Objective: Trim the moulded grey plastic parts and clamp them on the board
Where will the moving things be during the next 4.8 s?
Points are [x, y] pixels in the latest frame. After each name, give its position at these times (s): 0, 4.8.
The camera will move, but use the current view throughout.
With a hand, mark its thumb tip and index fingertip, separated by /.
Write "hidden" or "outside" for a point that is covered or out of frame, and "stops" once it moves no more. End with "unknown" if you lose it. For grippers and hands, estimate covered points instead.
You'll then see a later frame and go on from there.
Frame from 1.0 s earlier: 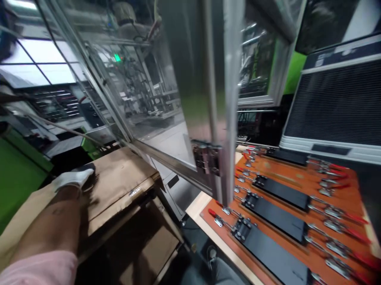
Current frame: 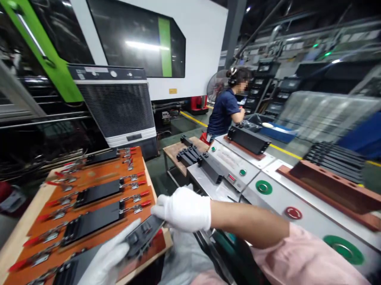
grey moulded plastic plate: [143, 235] [313, 182]
right hand: [163, 222]/[160, 213] [232, 187]/[231, 188]

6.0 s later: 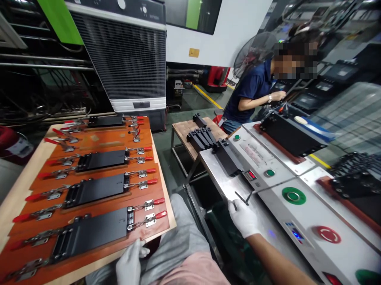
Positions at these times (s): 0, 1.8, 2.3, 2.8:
right hand: [230, 202]/[231, 209] [194, 198]/[196, 196] unknown

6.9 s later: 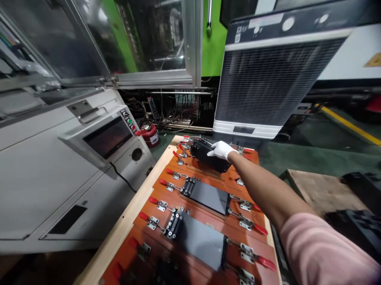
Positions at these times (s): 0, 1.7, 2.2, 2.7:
grey moulded plastic plate: [210, 155] [209, 165] stops
right hand: [208, 155]/[211, 153] [197, 165]/[200, 160] [251, 174]/[254, 173] [253, 177]/[253, 171]

